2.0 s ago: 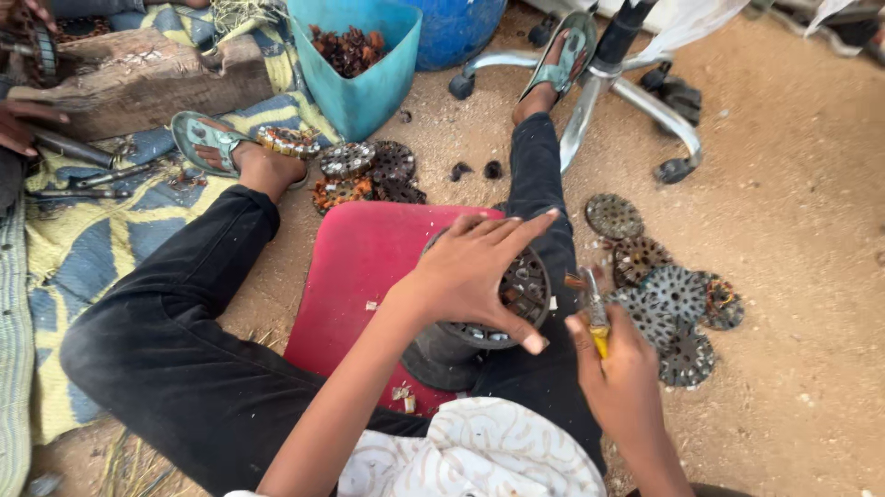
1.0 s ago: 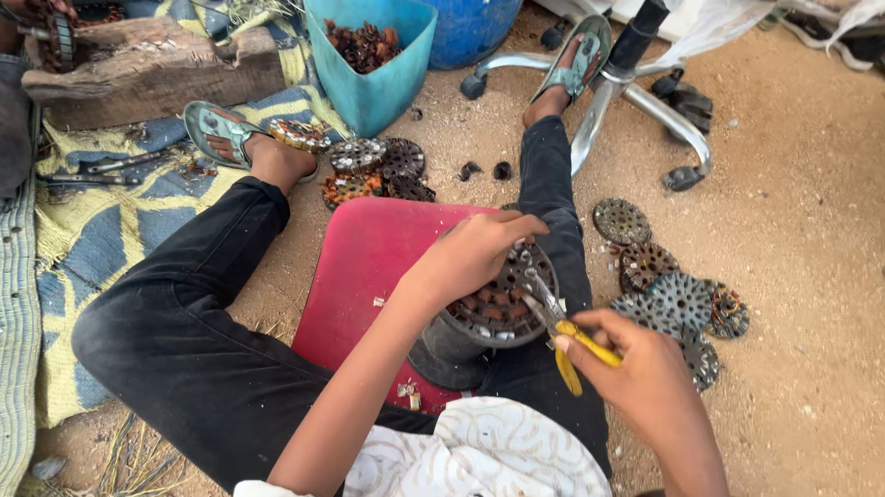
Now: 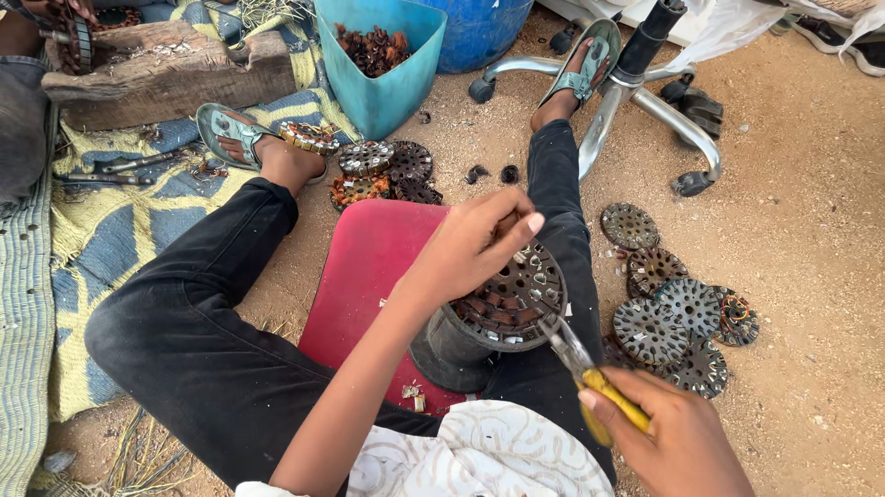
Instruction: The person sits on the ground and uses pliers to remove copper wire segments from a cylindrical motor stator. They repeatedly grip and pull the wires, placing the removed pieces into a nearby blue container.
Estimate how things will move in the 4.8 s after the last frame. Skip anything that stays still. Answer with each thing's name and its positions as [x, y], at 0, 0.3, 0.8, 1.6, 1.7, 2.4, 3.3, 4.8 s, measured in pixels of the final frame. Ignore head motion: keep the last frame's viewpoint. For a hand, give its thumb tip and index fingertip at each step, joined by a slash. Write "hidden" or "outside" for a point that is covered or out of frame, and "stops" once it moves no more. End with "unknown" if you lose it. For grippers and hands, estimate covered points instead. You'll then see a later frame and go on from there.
yellow-handled pliers: [588, 376] [574, 373] [549, 357] [552, 359] [549, 354] [549, 365] [540, 340] [546, 377]
bunch of copper wire pieces: [506, 226] hidden hidden hidden hidden hidden [521, 253] [516, 244]
left hand: [539, 227]/[528, 227] [544, 249]/[541, 239] [551, 264]/[533, 263] [556, 291]/[551, 279] [555, 284]/[553, 276] [543, 217]/[514, 229] [557, 260]/[526, 250] [552, 248]/[521, 242]
right hand: [585, 389]/[596, 369] [571, 388]/[582, 368] [532, 367]/[542, 364] [534, 362]/[535, 376] [532, 364]/[541, 370] [547, 385]/[558, 356] [527, 356]/[537, 360] [548, 397]/[556, 370]

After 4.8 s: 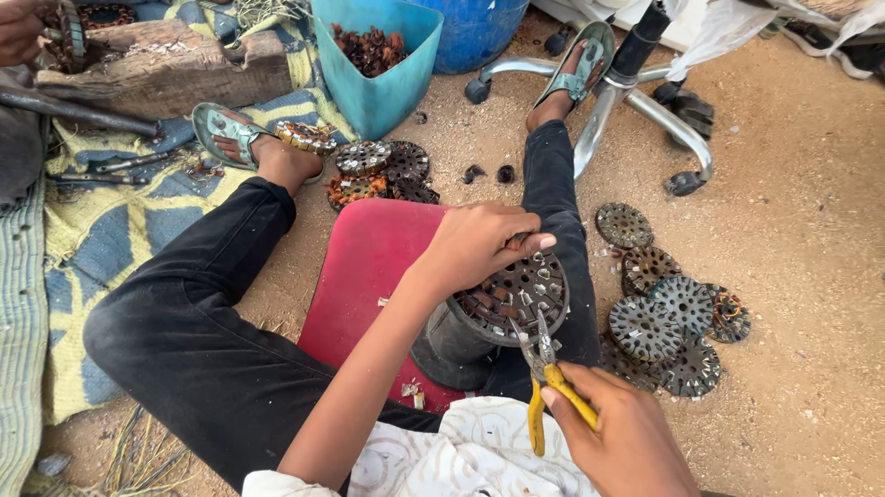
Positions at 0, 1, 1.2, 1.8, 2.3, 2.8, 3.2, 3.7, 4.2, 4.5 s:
yellow-handled pliers: [546, 373] [534, 332] [531, 337] [528, 350] [526, 322] [543, 333] [555, 335] [577, 351] [577, 381] [581, 382]
round slotted motor stator: [510, 286] [491, 265] [491, 265] [512, 283] [512, 287] [499, 269] [500, 267] [490, 260] stops
bunch of copper wire pieces: [516, 242] [530, 253] [533, 255] [506, 220] [518, 233] [529, 246] [513, 230] [537, 258] [533, 253] [576, 297]
left hand: [551, 245]/[520, 240] [541, 213]/[547, 253] [533, 218]/[538, 260] [540, 206]/[511, 224] [548, 220]/[522, 234] [556, 240]/[529, 246] [545, 210]/[527, 232] [561, 227]/[538, 253] [534, 202]/[538, 250] [561, 245]/[586, 288]
right hand: [548, 393]/[556, 366] [514, 347]/[533, 347] [513, 351]/[534, 349] [527, 365]/[538, 350] [517, 336]/[542, 338] [525, 328]/[536, 330] [540, 326]/[553, 333] [560, 364]/[571, 355] [576, 403]/[576, 365] [640, 327]/[593, 309]

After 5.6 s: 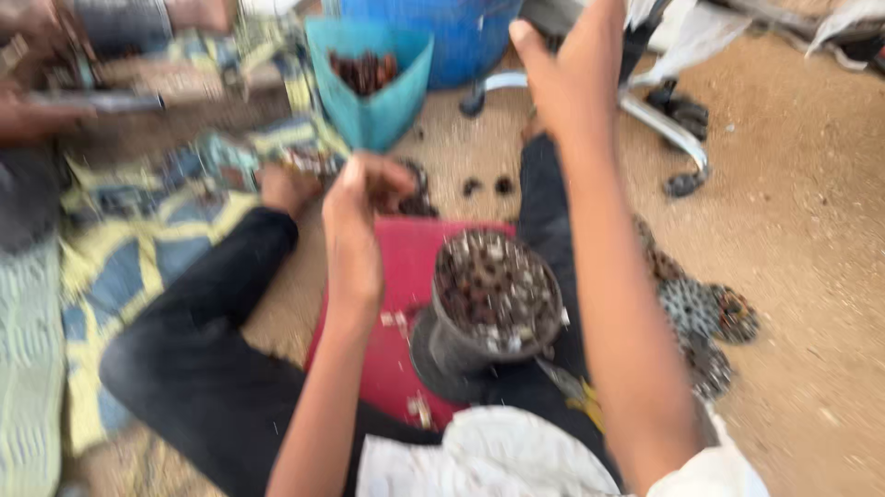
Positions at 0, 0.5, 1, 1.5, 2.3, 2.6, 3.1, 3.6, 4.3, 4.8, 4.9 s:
yellow-handled pliers: [586, 396] [586, 396] [586, 396] [586, 379] [577, 327] [566, 330] [580, 325] [551, 349] [549, 319] [581, 346] [580, 350]
left hand: [349, 163]/[401, 186] [352, 166]/[398, 187] [498, 245]/[493, 233] [499, 241]/[494, 234] [517, 338]/[531, 243] [517, 336]/[532, 246] [531, 341]/[545, 229] [492, 211]/[484, 207] [527, 302]/[517, 272] [507, 261]/[508, 239] [514, 266]/[518, 255]
right hand: outside [444, 310]/[514, 224] [551, 341]/[572, 302] [582, 393]/[603, 371] [588, 339]/[588, 318] [543, 337]/[565, 319] [556, 330]/[578, 336] [568, 357]/[576, 330] [534, 336]/[550, 319] [571, 374]/[578, 347] [570, 377]/[580, 353]

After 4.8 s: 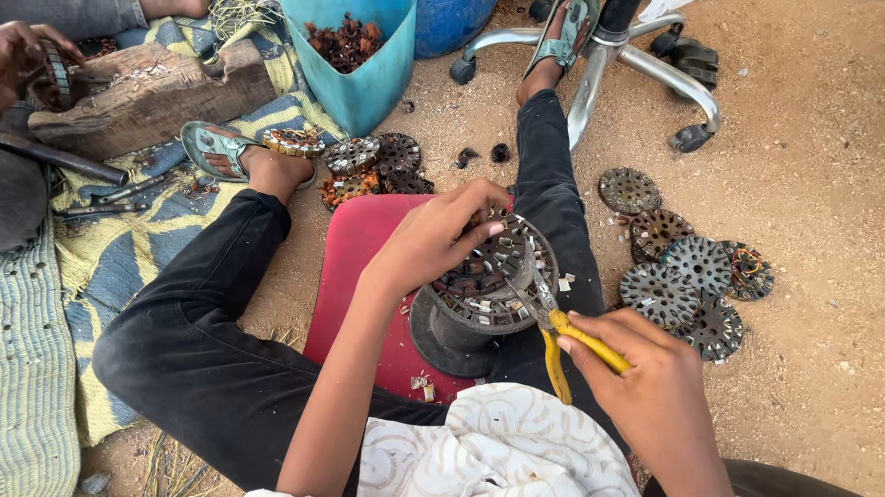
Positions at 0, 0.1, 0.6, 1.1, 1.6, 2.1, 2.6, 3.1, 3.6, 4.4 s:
yellow-handled pliers: [555, 320] [553, 324] [541, 315] [535, 308] [548, 313] [519, 295] [535, 299] [523, 330] [502, 297] [534, 306]
round slotted motor stator: [477, 254] [479, 253] [462, 240] [465, 239] [457, 236] [480, 253] [459, 240] [466, 241] [479, 251] [478, 251]
bunch of copper wire pieces: hidden hidden hidden hidden hidden hidden hidden [411, 176] [461, 199] [461, 210]
left hand: [496, 231]/[496, 208] [503, 236]/[507, 224] [494, 328]/[515, 266] [505, 322]/[512, 265] [529, 280]/[519, 262] [492, 201]/[475, 205] [511, 210]/[504, 215] [444, 148]/[424, 170] [502, 189]/[476, 199] [502, 185]/[485, 205]
right hand: [567, 344]/[573, 316] [566, 347]/[576, 321] [535, 325]/[554, 308] [525, 325]/[545, 320] [539, 326]/[556, 310] [515, 315]/[537, 301] [520, 315]/[544, 311] [530, 352]/[541, 319] [498, 319]/[522, 303] [541, 326]/[552, 303]

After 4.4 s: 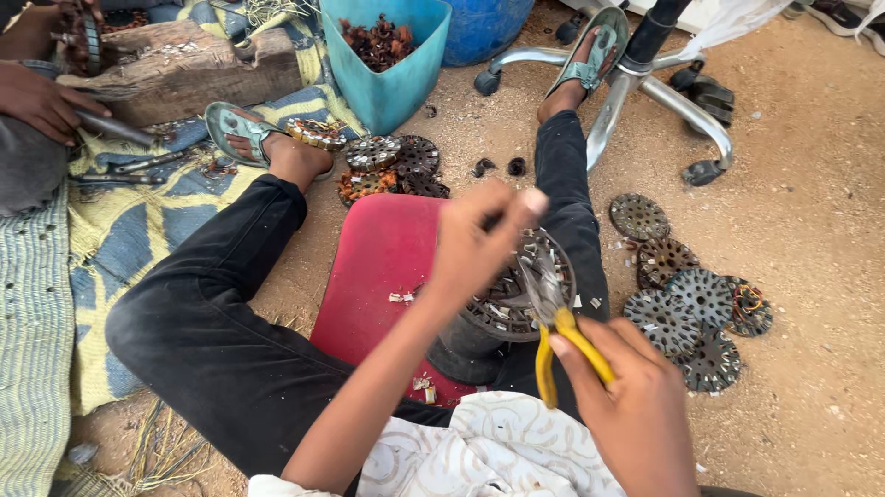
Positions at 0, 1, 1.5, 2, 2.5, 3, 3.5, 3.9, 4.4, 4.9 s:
yellow-handled pliers: [557, 322] [533, 305] [532, 343] [538, 333] [553, 319] [554, 313] [588, 321] [619, 353] [628, 358] [586, 402]
round slotted motor stator: [506, 262] [502, 260] [503, 257] [503, 261] [493, 239] [508, 253] [496, 241] stops
bunch of copper wire pieces: [491, 221] [492, 223] [479, 213] [489, 211] [509, 227] [500, 226] [524, 254] [563, 293] [584, 299] [522, 260]
left hand: [535, 202]/[515, 219] [537, 224]/[521, 216] [519, 219]/[492, 211] [526, 203]/[494, 202] [543, 215]/[513, 218] [536, 216]/[515, 217] [570, 272]/[581, 248] [605, 326]/[597, 303] [621, 309]/[609, 307] [532, 223]/[543, 252]
right hand: [559, 342]/[571, 321] [520, 321]/[547, 320] [528, 364]/[542, 340] [537, 356]/[552, 345] [528, 338]/[565, 322] [548, 334]/[566, 320] [566, 332]/[588, 317] [606, 376]/[621, 358] [642, 374]/[616, 360] [583, 415]/[587, 397]

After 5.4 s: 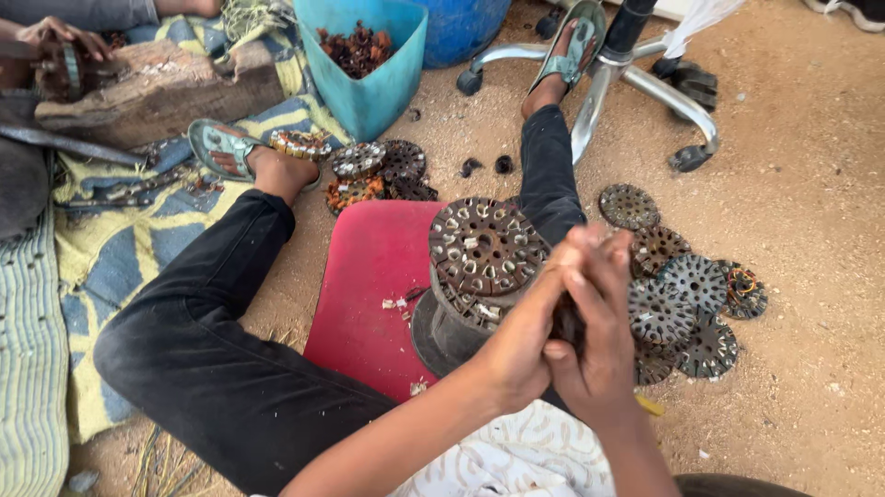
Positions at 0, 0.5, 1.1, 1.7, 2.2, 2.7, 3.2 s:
round slotted motor stator: [483, 246] [483, 246] [483, 246] [474, 241] [683, 268] [692, 280] [674, 321]
bunch of copper wire pieces: [567, 320] [780, 277] hidden hidden hidden hidden hidden
left hand: [550, 250]/[605, 239] [483, 201]/[508, 189] [51, 195]/[92, 190] [51, 193]/[100, 188] [78, 196]/[123, 194] [62, 209]/[107, 203] [240, 107]/[252, 121]
right hand: [554, 338]/[578, 275] [796, 268]/[757, 242] [509, 73]/[551, 32] [448, 290]/[487, 194] [634, 272]/[733, 251] [653, 290]/[754, 290] [749, 222]/[791, 222]

